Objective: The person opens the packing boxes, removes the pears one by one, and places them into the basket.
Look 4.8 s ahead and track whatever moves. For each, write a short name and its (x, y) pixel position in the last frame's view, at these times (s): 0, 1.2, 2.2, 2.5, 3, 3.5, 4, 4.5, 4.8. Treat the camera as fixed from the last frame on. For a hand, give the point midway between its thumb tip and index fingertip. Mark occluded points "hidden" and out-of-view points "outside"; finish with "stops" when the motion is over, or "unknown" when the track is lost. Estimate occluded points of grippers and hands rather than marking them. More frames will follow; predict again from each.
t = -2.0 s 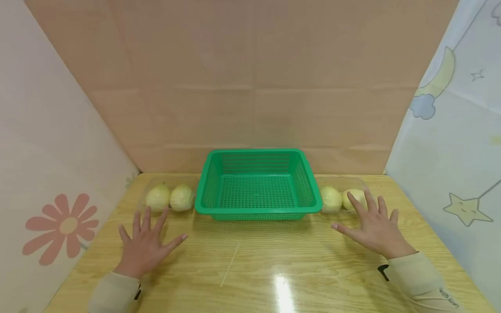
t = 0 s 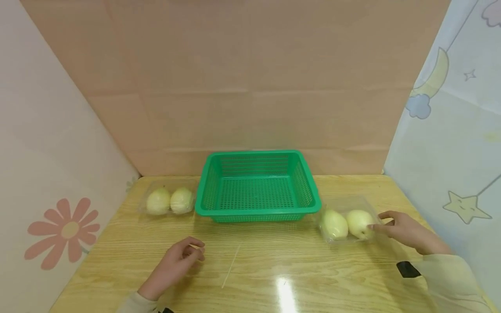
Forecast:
clear plastic clamshell box: (347, 222) (288, 255) (272, 247) (271, 246) (268, 245) (265, 248) stops
pale yellow pear: (360, 223) (304, 258) (279, 254) stops
pale yellow pear: (334, 225) (273, 257) (248, 253) stops
left hand: (205, 252) (252, 280) (241, 279) (240, 278) (239, 277) (238, 273) (237, 258) stops
right hand: (383, 222) (325, 267) (237, 280) (245, 283) (241, 281) (266, 263) (291, 257) stops

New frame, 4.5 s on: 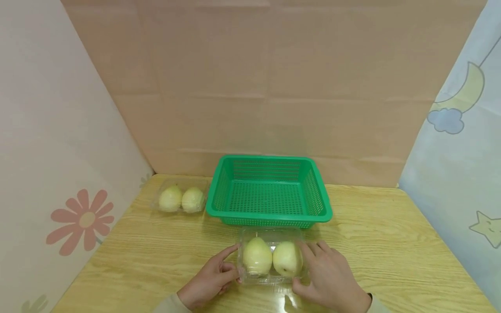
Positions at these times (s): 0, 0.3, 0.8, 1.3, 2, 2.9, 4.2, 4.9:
pale yellow pear: (287, 259) (287, 259) (287, 259) (287, 259) (284, 260) (287, 258) (317, 195) (291, 174)
right hand: (301, 263) (301, 263) (302, 255) (305, 240) (286, 261) (284, 261) (318, 196) (293, 173)

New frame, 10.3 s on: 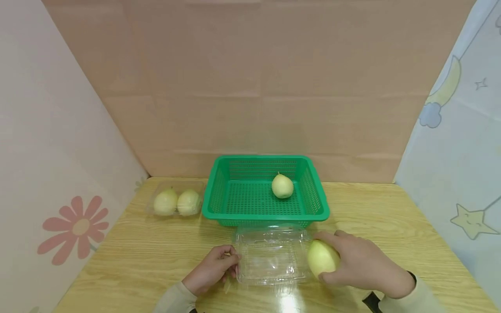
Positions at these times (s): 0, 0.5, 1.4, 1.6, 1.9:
pale yellow pear: (323, 259) (334, 243) (307, 198) (298, 195) (289, 192)
right hand: (320, 264) (332, 246) (307, 200) (299, 195) (288, 191)

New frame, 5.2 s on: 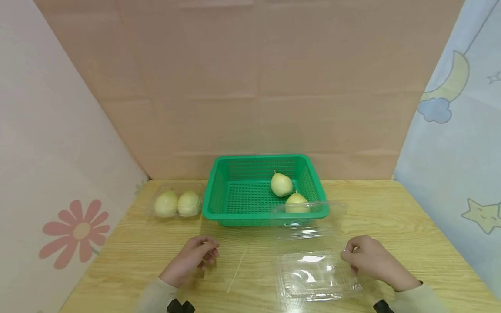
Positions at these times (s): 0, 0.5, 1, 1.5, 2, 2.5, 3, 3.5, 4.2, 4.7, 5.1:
clear plastic clamshell box: (315, 259) (355, 248) (364, 228) (358, 221) (356, 216) (361, 219) stops
clear plastic clamshell box: (176, 203) (176, 203) (176, 203) (176, 203) (175, 205) (171, 218) (173, 238) (197, 256) (246, 260) (268, 255) (271, 253)
pale yellow pear: (189, 204) (189, 204) (189, 204) (189, 204) (187, 207) (184, 221) (184, 242) (209, 262) (261, 264) (283, 251) (285, 260)
pale yellow pear: (166, 204) (166, 204) (166, 204) (166, 204) (164, 209) (159, 220) (160, 236) (183, 253) (232, 262) (246, 263) (253, 262)
left hand: (219, 247) (162, 221) (141, 214) (144, 213) (143, 216) (138, 224) (141, 239) (163, 253) (212, 267) (235, 279) (237, 280)
right hand: (352, 262) (387, 254) (401, 239) (392, 222) (391, 211) (379, 203) (343, 222) (318, 246) (283, 265) (254, 287) (241, 290)

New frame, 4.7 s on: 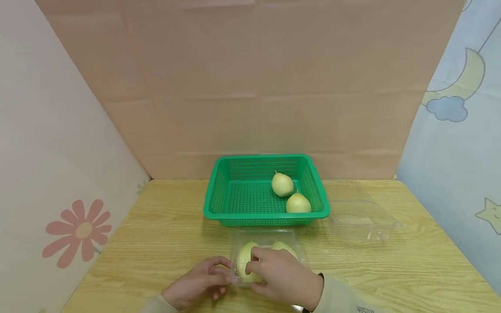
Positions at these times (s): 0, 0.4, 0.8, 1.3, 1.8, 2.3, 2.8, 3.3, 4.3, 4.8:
left hand: (235, 278) (238, 280) (239, 281) (240, 279) (240, 276) (239, 262) stops
right hand: (255, 286) (242, 289) (244, 288) (251, 285) (292, 268) (295, 267) (298, 262) (301, 248) (283, 262) (285, 263)

